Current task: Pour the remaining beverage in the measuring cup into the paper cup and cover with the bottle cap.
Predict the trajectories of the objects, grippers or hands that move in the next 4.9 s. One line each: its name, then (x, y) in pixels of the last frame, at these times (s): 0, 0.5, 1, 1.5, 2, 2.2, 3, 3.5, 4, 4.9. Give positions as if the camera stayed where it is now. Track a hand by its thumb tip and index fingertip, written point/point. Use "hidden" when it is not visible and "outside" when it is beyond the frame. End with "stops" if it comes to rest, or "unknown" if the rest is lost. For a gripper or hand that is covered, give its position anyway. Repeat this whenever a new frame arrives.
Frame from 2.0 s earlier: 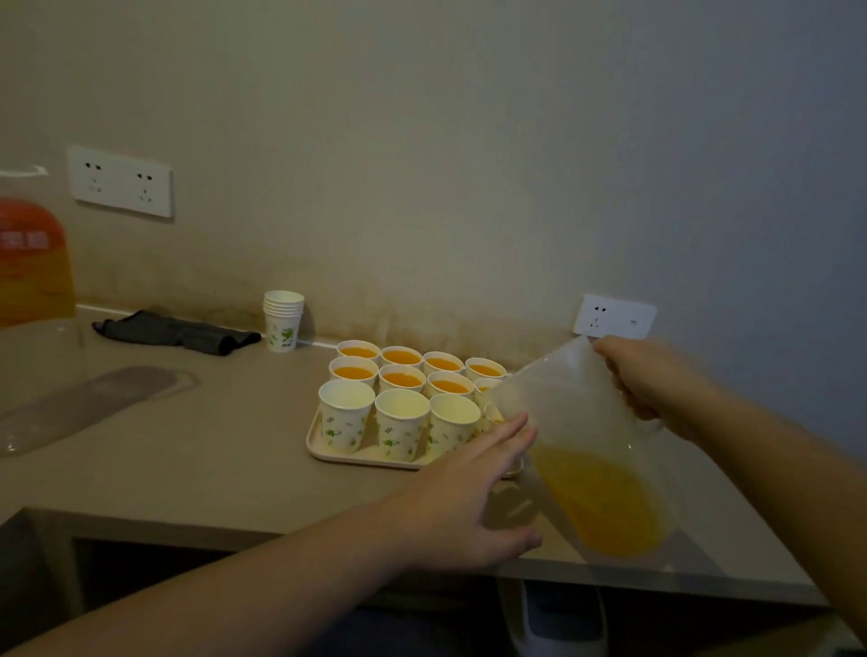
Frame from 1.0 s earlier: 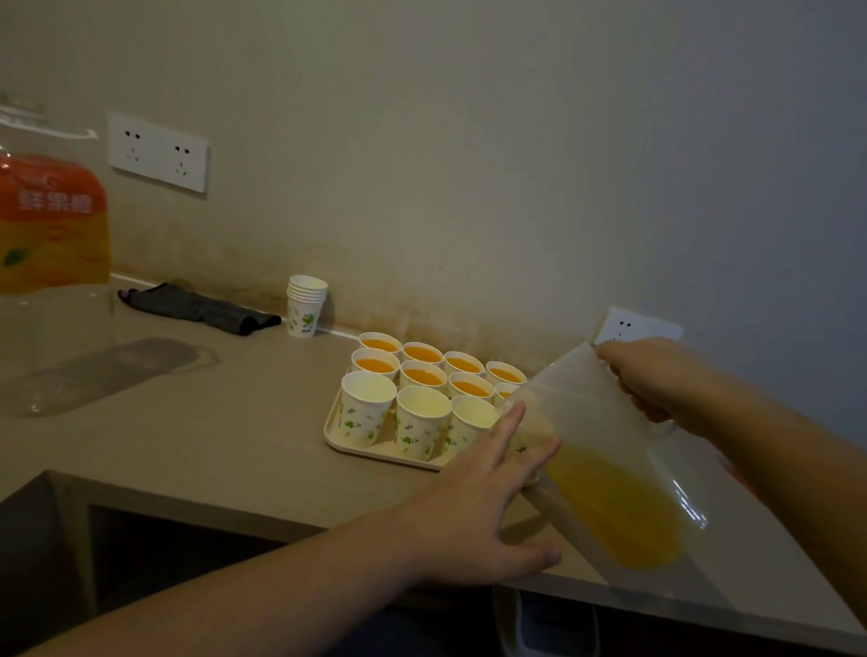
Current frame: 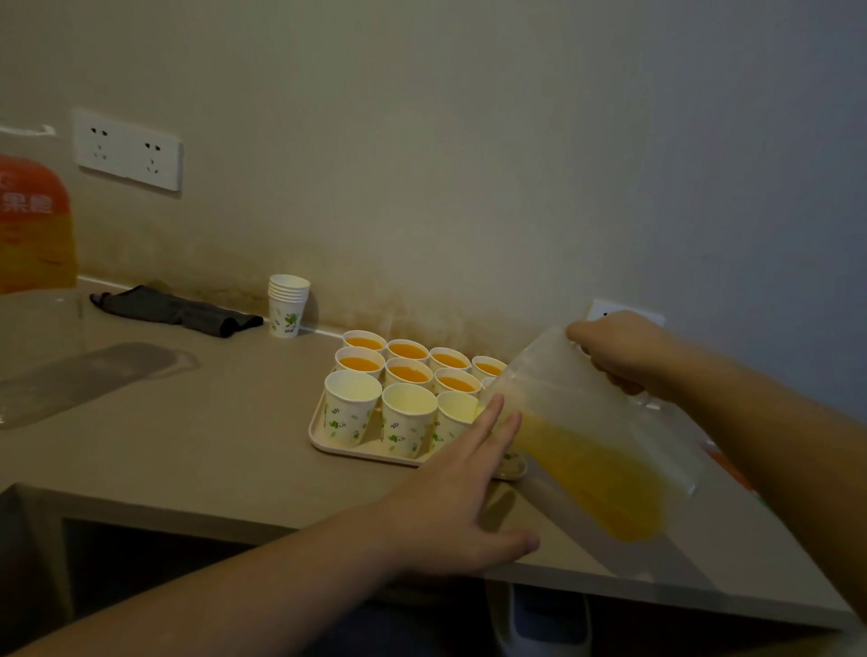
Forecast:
translucent plastic measuring jug: (589, 432) (588, 428) (590, 426) (592, 424) (592, 422) (592, 419) (590, 420) (586, 417) (581, 405) (539, 408)
left hand: (539, 541)/(526, 403) (535, 541)/(523, 406) (533, 545)/(524, 410) (532, 542)/(524, 411) (532, 542)/(525, 411) (533, 545)/(524, 413) (532, 542)/(524, 413) (537, 525)/(530, 398) (538, 512)/(532, 384) (486, 527)/(470, 387)
right hand: (575, 335)/(594, 352) (567, 330)/(583, 349) (562, 328)/(580, 346) (564, 327)/(584, 344) (560, 326)/(582, 343) (558, 324)/(579, 340) (557, 323)/(578, 341) (571, 318)/(589, 339) (576, 305)/(592, 326) (518, 310)/(533, 332)

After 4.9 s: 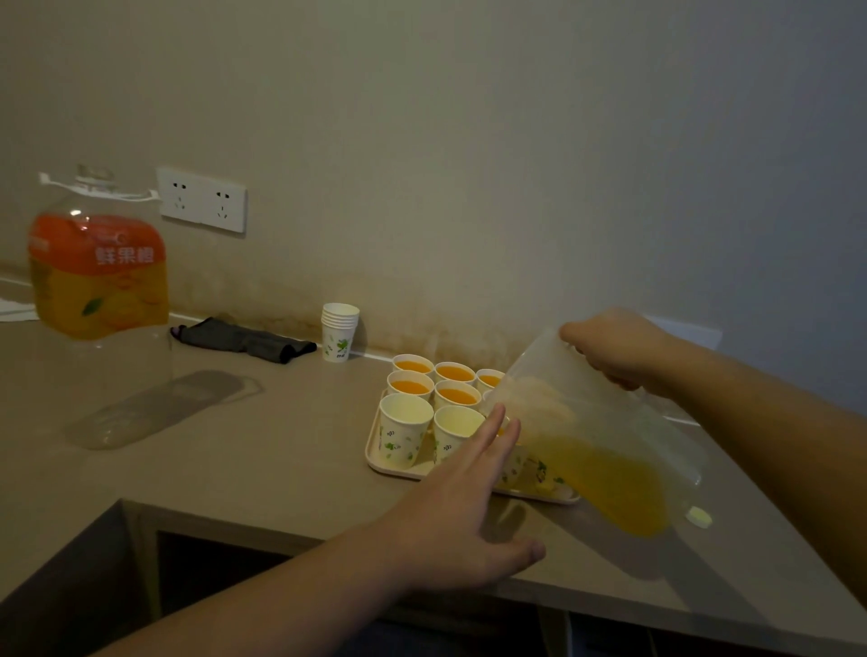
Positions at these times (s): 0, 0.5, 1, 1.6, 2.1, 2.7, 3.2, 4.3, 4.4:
left hand: (548, 550)/(524, 410) (536, 551)/(514, 414) (532, 552)/(512, 415) (531, 554)/(511, 418) stops
right hand: (567, 332)/(584, 354) (552, 333)/(571, 354) (548, 334)/(566, 356) (546, 334)/(563, 355) (543, 331)/(564, 350) (544, 331)/(563, 353) (543, 328)/(564, 350) stops

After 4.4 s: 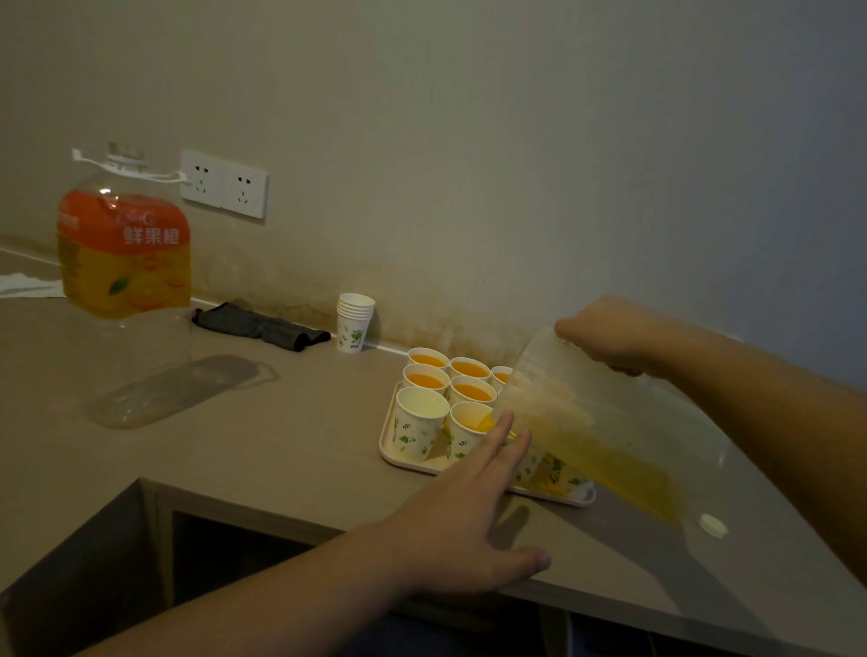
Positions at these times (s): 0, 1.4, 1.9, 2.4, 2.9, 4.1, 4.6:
translucent plastic measuring jug: (608, 424) (604, 421) (596, 420) (572, 402) (556, 396) (540, 384) (541, 383)
left hand: (549, 561)/(534, 422) (546, 566)/(532, 424) (548, 530)/(528, 394) (526, 522)/(506, 387) (506, 529)/(487, 397) (493, 533)/(469, 403) (495, 536)/(470, 405)
right hand: (564, 324)/(587, 350) (558, 323)/(579, 350) (575, 323)/(593, 343) (543, 305)/(559, 332) (516, 302)/(532, 330) (489, 299)/(513, 320) (481, 296)/(498, 303)

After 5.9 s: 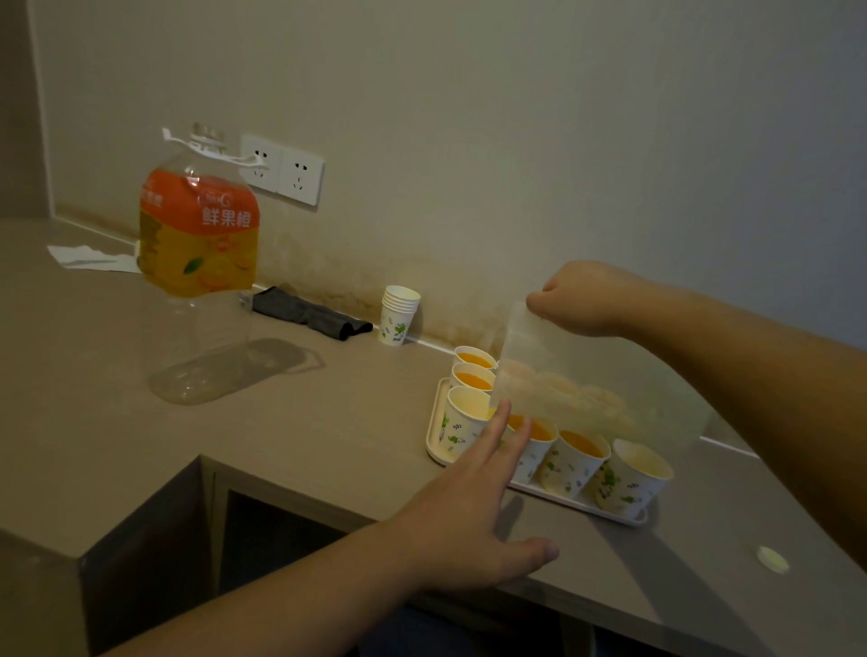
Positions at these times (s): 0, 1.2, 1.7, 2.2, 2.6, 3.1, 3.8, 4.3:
translucent plastic measuring jug: (600, 377) (574, 356) (575, 360) (582, 367) (578, 342) (477, 288) (417, 283) (529, 286)
left hand: (559, 549)/(534, 411) (550, 562)/(529, 424) (545, 571)/(530, 433) (543, 560)/(521, 424) (529, 492)/(508, 364) (460, 275)/(400, 219) (435, 273)/(381, 213) (541, 228)/(508, 233)
right hand: (532, 290)/(549, 312) (495, 297)/(536, 322) (501, 302)/(541, 327) (511, 303)/(548, 330) (545, 256)/(568, 291) (537, 207)/(526, 244) (482, 249)/(455, 266) (588, 246)/(575, 256)

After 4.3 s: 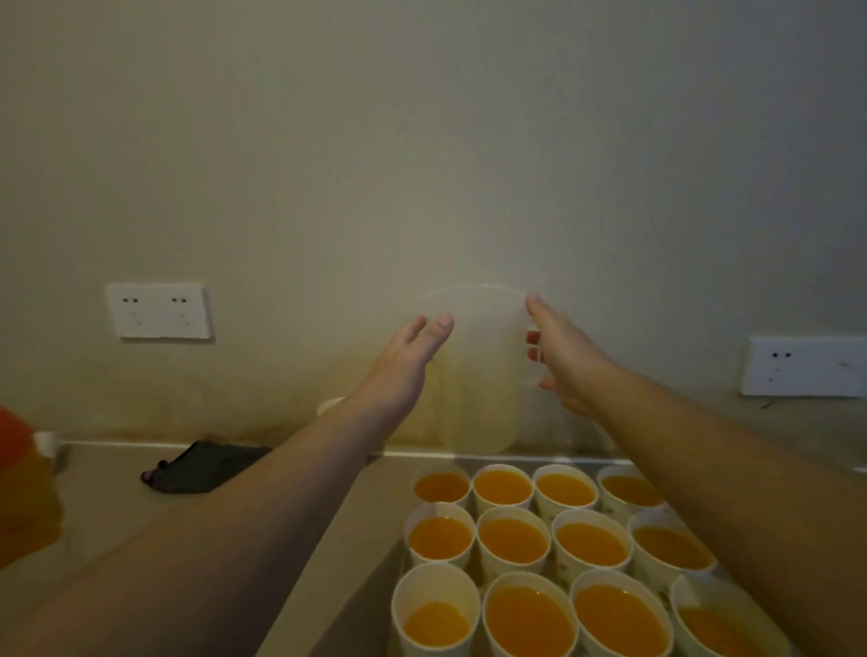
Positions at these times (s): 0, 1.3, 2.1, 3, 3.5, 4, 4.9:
translucent plastic measuring jug: (477, 370) (587, 425) (587, 425) hidden hidden hidden hidden
large clear juice bottle with orange label: (24, 522) (24, 522) (24, 522) (24, 522) (14, 542) (239, 491) (342, 476)
small white bottle cap: outside outside hidden outside outside (156, 321) (297, 319)
left hand: (454, 306)/(429, 310) (819, 476)/(786, 431) (843, 575)/(832, 537) outside outside (224, 448)/(170, 363) (339, 432)/(293, 356)
right hand: (533, 296)/(526, 307) (770, 433)/(748, 422) (847, 558)/(804, 533) outside outside (129, 317)/(155, 308) (293, 313)/(301, 303)

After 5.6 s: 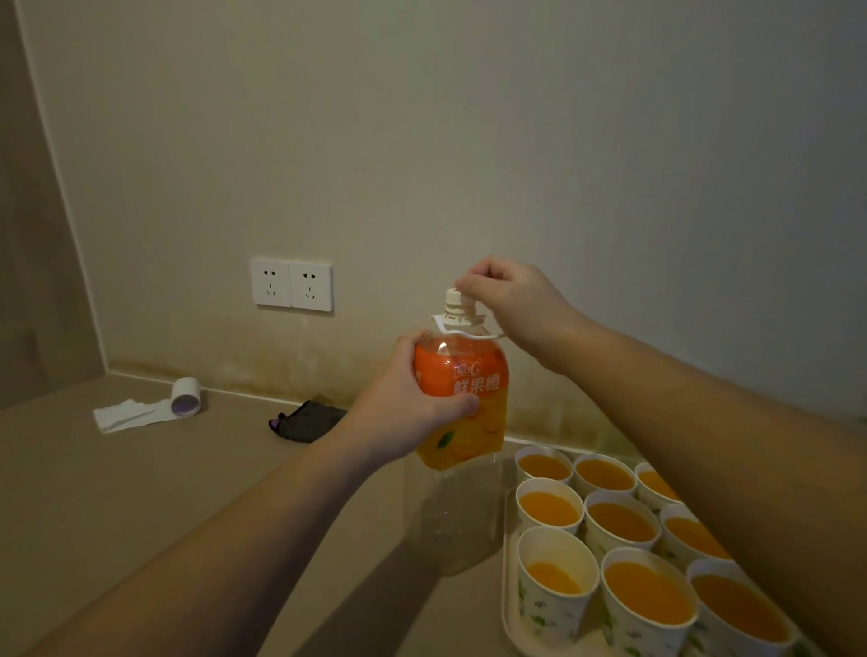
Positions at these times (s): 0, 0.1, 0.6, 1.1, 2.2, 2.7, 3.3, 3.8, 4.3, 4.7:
large clear juice bottle with orange label: (458, 443) (458, 443) (460, 441) (458, 441) (455, 439) (459, 438) (460, 439) (487, 379) (515, 376) (514, 367)
small white bottle cap: (458, 297) (457, 298) (461, 298) (458, 298) (453, 299) (460, 298) (465, 301) (495, 255) (522, 283) (520, 279)
left hand: (484, 400)/(435, 328) (483, 400)/(434, 328) (482, 402)/(438, 330) (480, 400)/(440, 333) (475, 403)/(437, 333) (478, 401)/(443, 333) (483, 406)/(419, 328) (484, 339)/(444, 311) (515, 346)/(482, 324) (520, 347)/(491, 324)
right hand: (453, 281)/(457, 288) (449, 287)/(454, 283) (449, 290)/(454, 269) (434, 285)/(453, 272) (443, 295)/(433, 282) (450, 289)/(447, 272) (496, 319)/(491, 314) (495, 332)/(522, 294) (521, 344)/(548, 316) (518, 352)/(542, 317)

